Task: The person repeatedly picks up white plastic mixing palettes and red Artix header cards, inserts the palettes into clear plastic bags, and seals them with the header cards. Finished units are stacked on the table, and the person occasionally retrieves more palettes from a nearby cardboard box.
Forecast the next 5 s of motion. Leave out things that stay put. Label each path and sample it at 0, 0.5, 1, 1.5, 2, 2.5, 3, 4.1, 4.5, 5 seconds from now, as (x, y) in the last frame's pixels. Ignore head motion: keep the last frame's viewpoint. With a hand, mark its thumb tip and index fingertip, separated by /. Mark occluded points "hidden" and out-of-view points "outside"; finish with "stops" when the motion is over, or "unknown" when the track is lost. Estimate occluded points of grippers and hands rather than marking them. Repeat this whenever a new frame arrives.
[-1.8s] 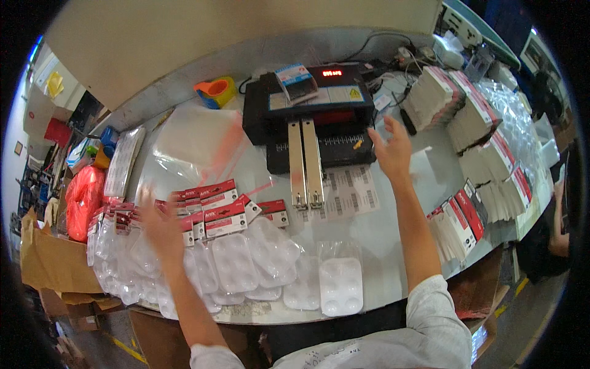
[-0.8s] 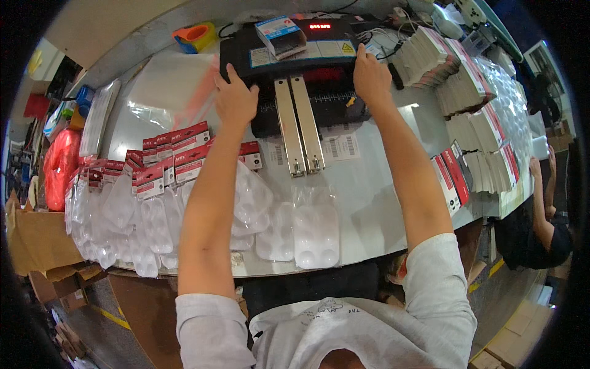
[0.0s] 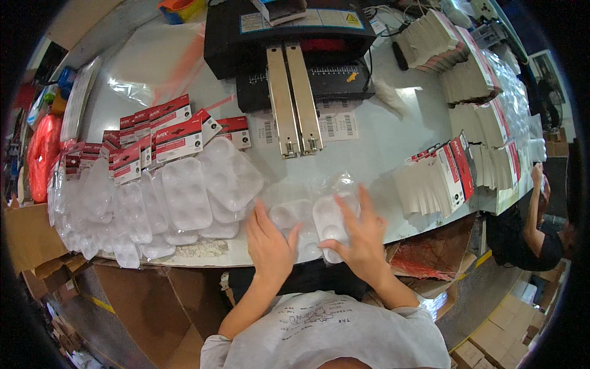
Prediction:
bagged white mixing palette: (289, 226) (254, 237) (303, 265) (309, 259) (299, 242) (302, 209) (194, 204) (188, 216) stops
bagged white mixing palette: (336, 224) (349, 226) (349, 226) (349, 226) (349, 226) (349, 226) (349, 226) (307, 252) (295, 239) (298, 241)
red Artix header card: (464, 168) (461, 157) (327, 212) (322, 206) (291, 182) (284, 150) (166, 165) stops
red Artix header card: hidden hidden hidden hidden hidden (461, 161) (460, 155) (324, 207) (294, 188) (292, 182)
left hand: (292, 226)/(262, 202) (233, 218)/(237, 215) (290, 232)/(296, 226) (290, 223)/(291, 227) (262, 198)/(272, 207) (263, 165)/(269, 182) (181, 175)/(161, 173) (297, 223)/(297, 225) (263, 204)/(271, 209) (261, 198)/(270, 211)
right hand: (327, 243)/(339, 201) (445, 171)/(467, 144) (327, 225)/(333, 202) (329, 203)/(336, 191) (333, 193)/(332, 203) (329, 158)/(326, 166) (445, 166)/(472, 142) (322, 215)/(330, 203) (336, 207)/(334, 209) (331, 199)/(332, 207)

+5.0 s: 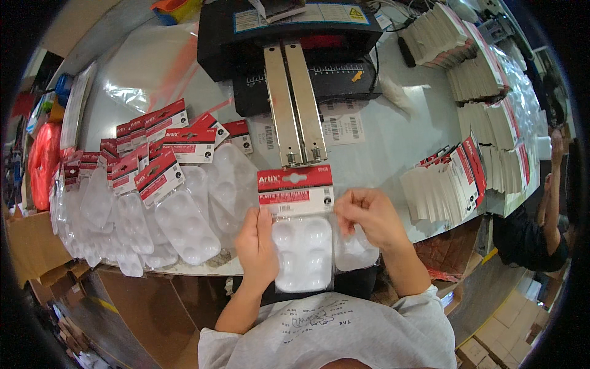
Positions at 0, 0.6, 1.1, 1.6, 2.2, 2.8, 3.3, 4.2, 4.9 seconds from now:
bagged white mixing palette: (302, 254) (306, 215) (185, 227) (188, 228) (188, 228) (188, 228) (188, 228) (188, 228) hidden
bagged white mixing palette: (356, 245) (356, 245) (356, 245) (338, 240) (312, 261) (303, 249) (308, 246) (305, 215) (190, 229)
red Artix header card: (295, 191) (287, 155) (155, 182) (160, 178) (160, 178) (160, 178) (160, 178) (160, 178) hidden
red Artix header card: hidden (473, 168) (470, 160) (476, 183) (326, 216) (305, 196) (297, 187) (287, 155) (166, 176)
left hand: (263, 208)/(273, 220) (261, 169)/(269, 184) (172, 195)/(158, 190) (313, 214)/(305, 221) (303, 232)/(299, 234) (273, 217)/(279, 219) (266, 201)/(275, 218) (260, 175)/(271, 187) (284, 211)/(264, 195)
right hand: (337, 209)/(337, 216) (336, 163)/(335, 170) (456, 173)/(486, 144) (455, 181)/(471, 164) (327, 225)/(334, 207) (344, 220)/(340, 227) (336, 199)/(333, 210) (333, 169)/(329, 177) (456, 174)/(475, 148)

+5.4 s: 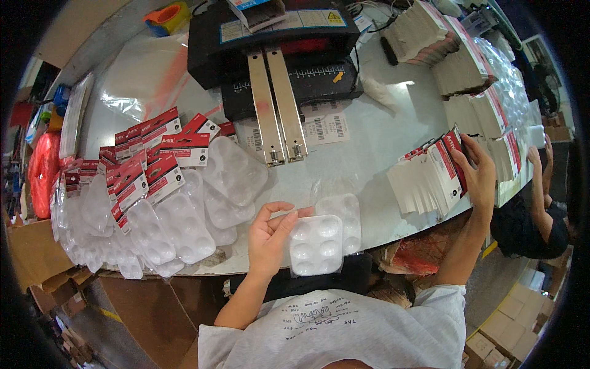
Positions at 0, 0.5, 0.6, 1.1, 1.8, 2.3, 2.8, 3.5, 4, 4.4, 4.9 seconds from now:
bagged white mixing palette: (316, 244) (304, 245) (301, 251) (293, 258) (288, 245) (294, 237) (293, 209) (296, 210) (157, 232) stops
bagged white mixing palette: (342, 221) (342, 221) (342, 221) (342, 221) (342, 221) (342, 221) (342, 221) (342, 221) (342, 221) (317, 242) (299, 249)
red Artix header card: (455, 155) (461, 160) (453, 176) (306, 213) (284, 195) (282, 185) (273, 154) (276, 150) (145, 180) stops
red Artix header card: hidden hidden hidden hidden hidden hidden hidden (458, 162) (453, 152) (459, 165) (326, 211)
left hand: (292, 215)/(293, 210) (288, 216)/(298, 208) (289, 221)/(298, 213) (291, 230)/(292, 231) (258, 213)/(266, 218) (256, 204)/(270, 210) (252, 169)/(262, 184) (254, 177)/(263, 184) (294, 210)/(275, 197) (310, 222)/(304, 214) (300, 230)/(303, 233)
right hand: (455, 151)/(466, 134) (438, 171)/(465, 143) (432, 176)/(458, 153) (309, 224)/(314, 208) (329, 213)/(325, 217) (323, 195)/(320, 201) (317, 161)/(315, 168) (319, 164)/(316, 168) (436, 168)/(460, 144) (438, 168)/(450, 148) (321, 218)/(330, 203)

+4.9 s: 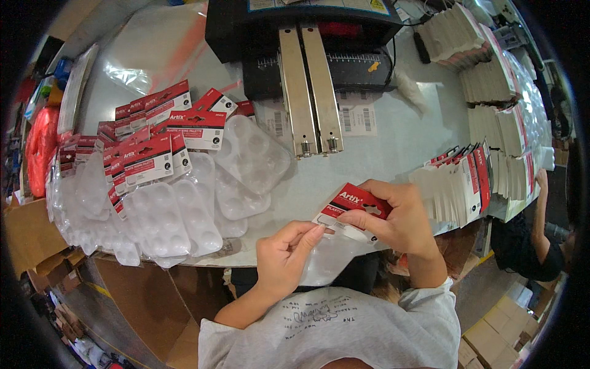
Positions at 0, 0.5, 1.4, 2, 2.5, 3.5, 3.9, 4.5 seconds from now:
bagged white mixing palette: (327, 258) (318, 250) (313, 205) (157, 252) (137, 217) (165, 254) (190, 348) hidden
red Artix header card: (352, 212) (323, 199) (296, 142) (132, 175) (127, 157) (143, 179) (132, 250) hidden
bunch of packaged palettes with red headers: (200, 177) (200, 177) (200, 177) (200, 177) (197, 173) (225, 188) (318, 219) (273, 229)
left hand: (319, 229)/(321, 231) (288, 216)/(292, 222) (272, 161)/(279, 172) (169, 219)/(131, 205) (179, 207)/(125, 186) (210, 235)/(184, 204) (222, 314)/(188, 260) (303, 292)/(269, 256)
right hand: (345, 219)/(354, 203) (352, 204)/(358, 196) (342, 160)/(337, 165) (287, 193)/(294, 176) (242, 167)/(268, 142) (246, 220)/(260, 180) (336, 250)/(367, 205) (330, 324)/(349, 238)

